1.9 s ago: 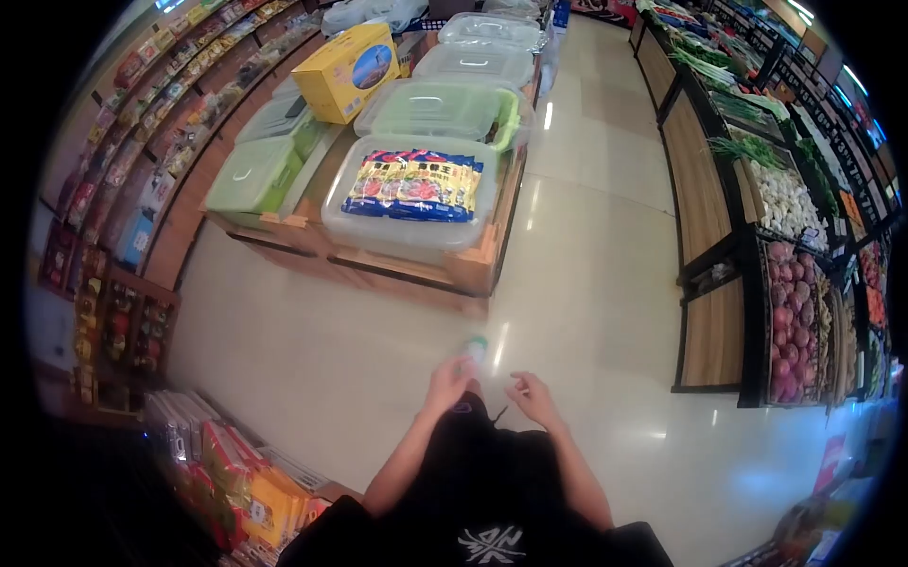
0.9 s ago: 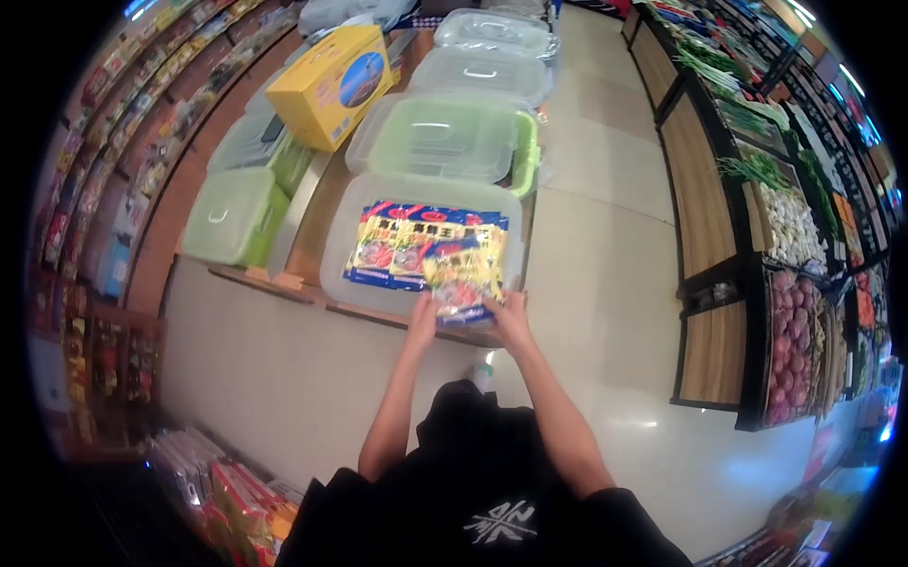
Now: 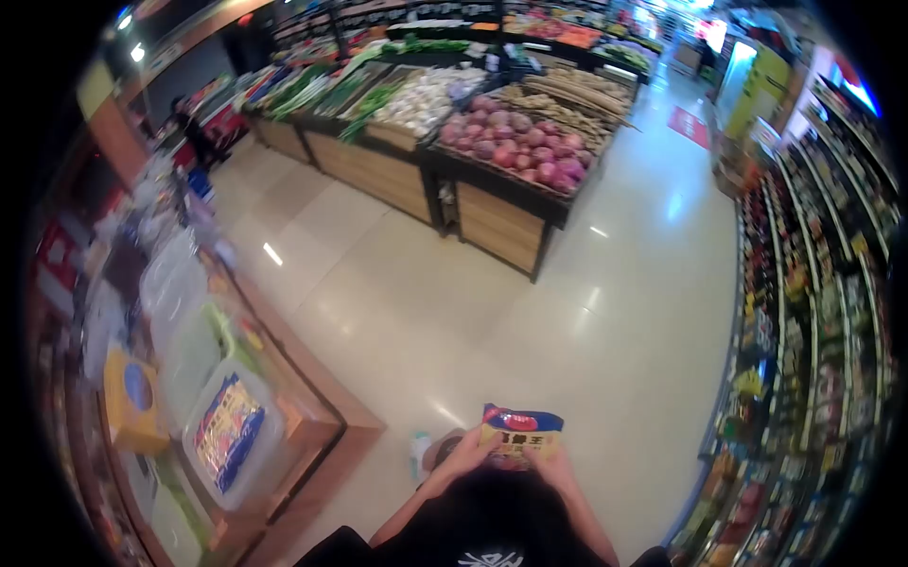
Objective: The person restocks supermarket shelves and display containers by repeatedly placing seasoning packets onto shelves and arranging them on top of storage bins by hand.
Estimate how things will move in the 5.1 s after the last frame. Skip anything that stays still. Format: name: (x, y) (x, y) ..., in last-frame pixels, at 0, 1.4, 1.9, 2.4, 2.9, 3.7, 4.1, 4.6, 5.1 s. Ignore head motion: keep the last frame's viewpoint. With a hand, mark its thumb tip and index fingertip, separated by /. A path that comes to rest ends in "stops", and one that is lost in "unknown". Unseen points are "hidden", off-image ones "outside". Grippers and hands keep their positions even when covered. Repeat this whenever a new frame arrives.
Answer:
blue and yellow seasoning packet: (519, 438) (745, 432) (773, 449) (800, 459) (812, 446) hidden hidden hidden hidden
left hand: (501, 436)/(505, 429) (739, 428)/(747, 422) (773, 443)/(777, 442) (794, 459)/(793, 456) (807, 443)/(804, 445) unknown
right hand: (526, 450)/(525, 444) (746, 434)/(753, 429) (772, 453)/(775, 452) (802, 467)/(799, 465) (810, 455)/(808, 453) unknown

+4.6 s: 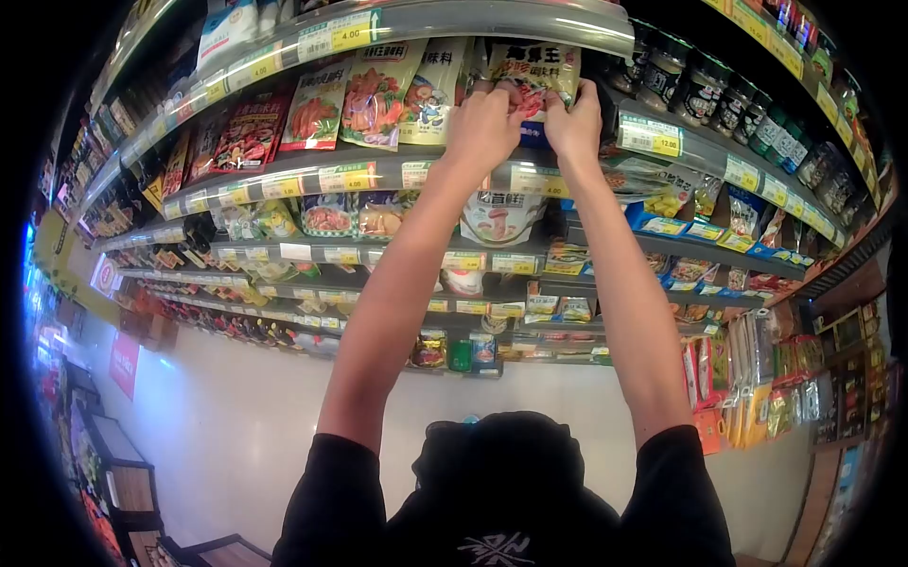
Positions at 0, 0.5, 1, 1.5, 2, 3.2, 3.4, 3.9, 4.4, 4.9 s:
blue and yellow seasoning packet: (531, 85) (528, 77) (537, 64) (545, 76) (545, 76) hidden hidden hidden hidden hidden
left hand: (519, 115)/(511, 104) (526, 120)/(513, 98) (543, 116)/(544, 94) (522, 121)/(526, 100) (524, 340)/(518, 335) (627, 509)/(607, 512) (650, 536)/(633, 542) (702, 549)/(691, 560) outside outside
right hand: (554, 94)/(564, 84) (540, 68)/(556, 60) (513, 59)/(574, 65) (524, 87)/(534, 67) (599, 391)/(592, 380) (619, 493)/(607, 499) (637, 514)/(626, 522) (687, 544)/(682, 547) outside outside

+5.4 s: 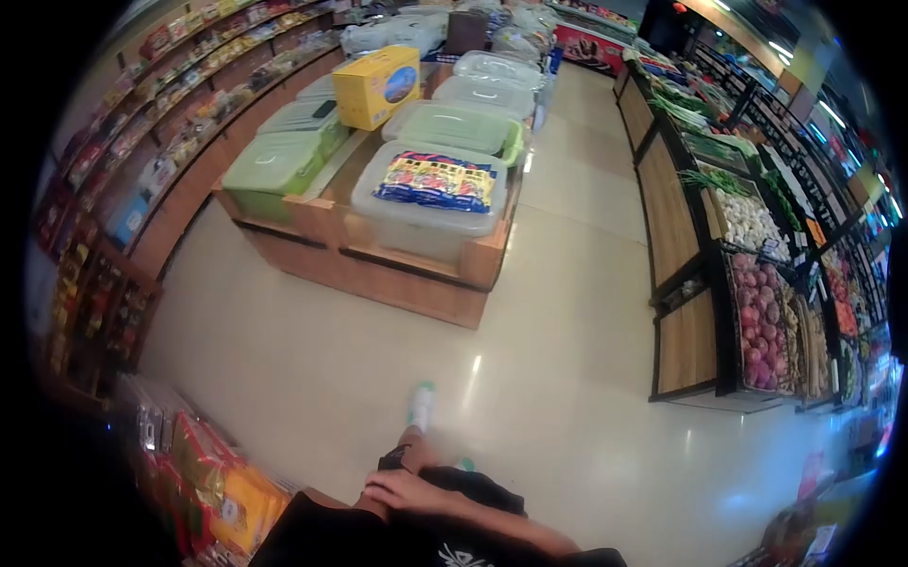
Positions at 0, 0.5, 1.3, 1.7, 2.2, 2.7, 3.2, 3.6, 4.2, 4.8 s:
blue and yellow seasoning packet: (436, 183) (436, 183) (436, 183) (440, 182) (438, 187) (449, 228) (436, 275) (444, 331) (475, 464) (495, 511)
left hand: (428, 463)/(424, 460) (420, 389)/(419, 388) (422, 181)/(415, 175) (429, 184)/(416, 170) (430, 182)/(421, 176) (408, 219)/(407, 234) (423, 236)/(428, 244) (438, 300)/(445, 306) (479, 461)/(482, 462) (498, 511)/(504, 512)
right hand: (369, 493)/(369, 490) (376, 362)/(379, 356) (446, 280)/(448, 278) (452, 190)/(466, 184) (443, 185)/(444, 191) (443, 230)/(448, 224) (424, 276)/(431, 280) (432, 333)/(433, 335) (473, 479)/(480, 475) (474, 517)/(483, 516)

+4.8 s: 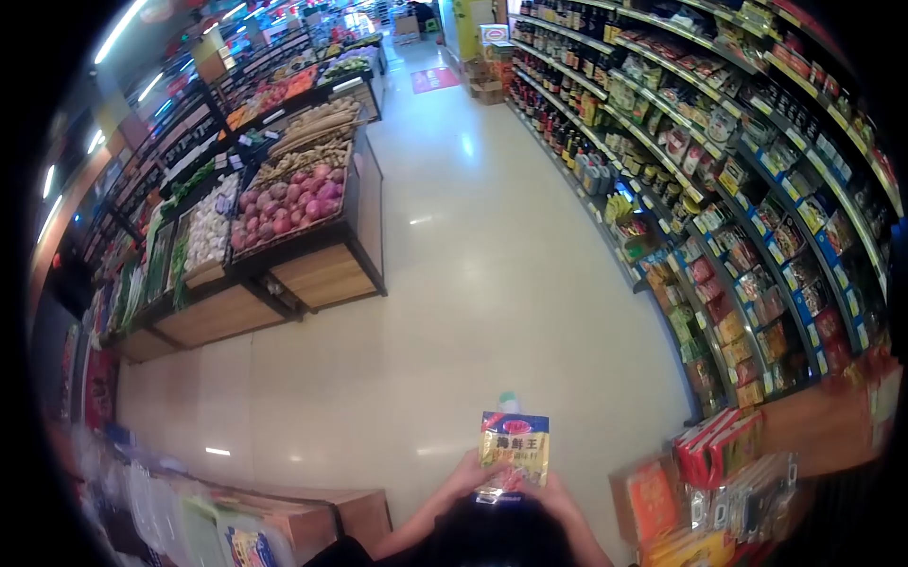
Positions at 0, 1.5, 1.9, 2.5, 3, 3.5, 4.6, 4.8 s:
blue and yellow seasoning packet: (512, 455) (598, 238) (637, 207) (664, 180) (669, 131) (711, 81) (748, 94) (749, 94)
left hand: (506, 463)/(507, 453) (589, 246)/(587, 251) (628, 212)/(626, 209) (649, 186)/(651, 186) (666, 128)/(668, 130) (701, 81)/(700, 82) (741, 103)/(740, 101) (742, 102)/(745, 100)
right hand: (519, 485)/(517, 473) (602, 255)/(601, 253) (636, 223)/(635, 222) (659, 190)/(659, 190) (670, 152)/(670, 154) (723, 87)/(724, 92) (758, 94)/(765, 97) (757, 98)/(765, 99)

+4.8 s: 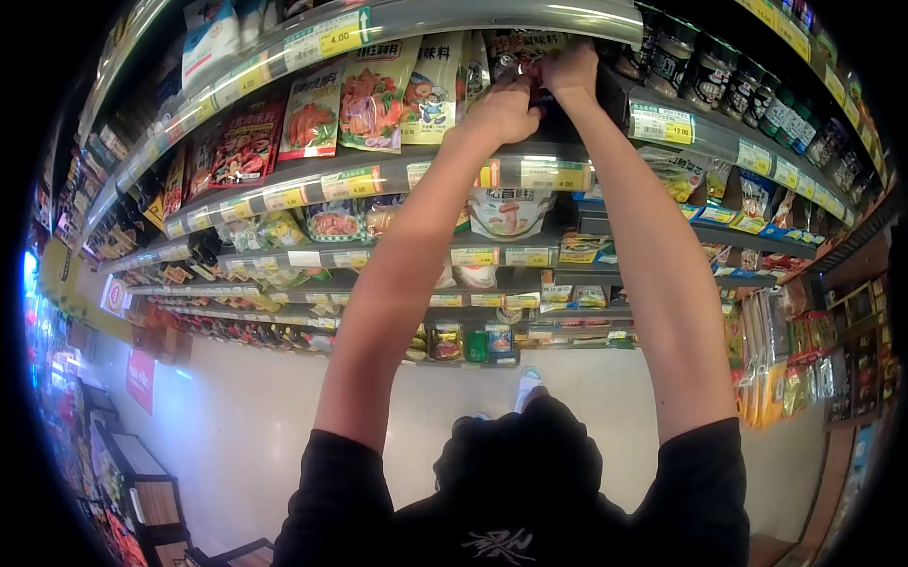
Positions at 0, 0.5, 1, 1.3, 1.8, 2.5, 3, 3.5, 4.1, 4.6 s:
left hand: (538, 109)/(523, 87) (527, 117)/(522, 73) (487, 169)/(480, 153) (492, 398)/(486, 399) (506, 439)/(501, 444) (564, 482)/(554, 477) (617, 498)/(601, 497) (656, 507)/(649, 509) (683, 535)/(677, 541) outside
right hand: (547, 55)/(564, 44) (536, 114)/(546, 99) (563, 269)/(548, 250) (454, 484)/(433, 459) (545, 511)/(511, 516) (602, 461)/(580, 453) (661, 522)/(647, 526) (712, 526)/(697, 531) (715, 566)/(718, 560) outside

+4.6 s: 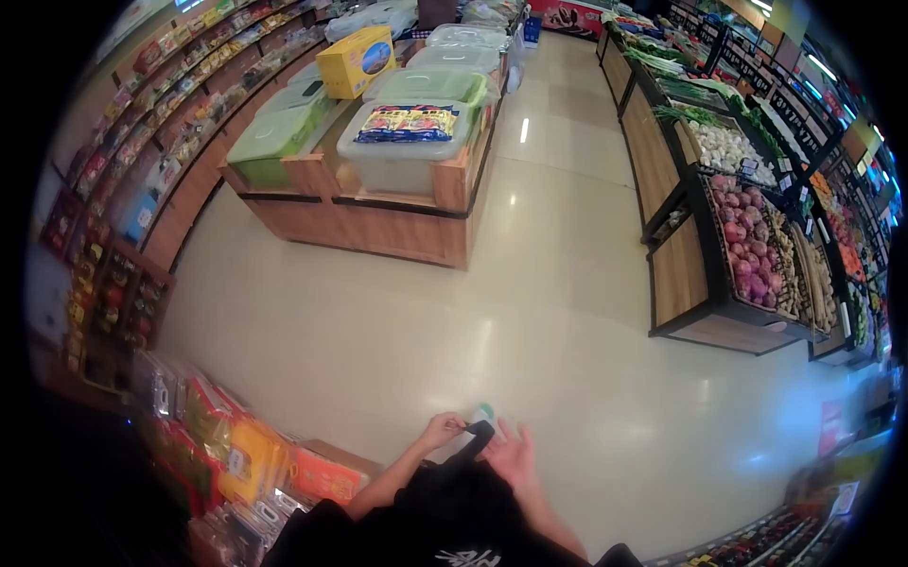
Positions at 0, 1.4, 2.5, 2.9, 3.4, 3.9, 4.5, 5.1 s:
blue and yellow seasoning packet: (431, 123) (431, 123) (431, 124) (439, 123) (481, 130) (492, 128) (479, 162) (406, 235)
left hand: (462, 429)/(463, 426) (405, 259)/(396, 264) (421, 131)/(411, 136) (426, 119)/(429, 118) (470, 122)/(474, 126) (479, 123)/(484, 130) (462, 151)/(469, 162) (385, 218)/(394, 229)
right hand: (520, 424)/(499, 420) (435, 241)/(436, 245) (443, 130)/(452, 130) (458, 126)/(452, 134) (486, 128)/(488, 128) (487, 118)/(489, 119) (452, 152)/(462, 159) (385, 224)/(390, 236)

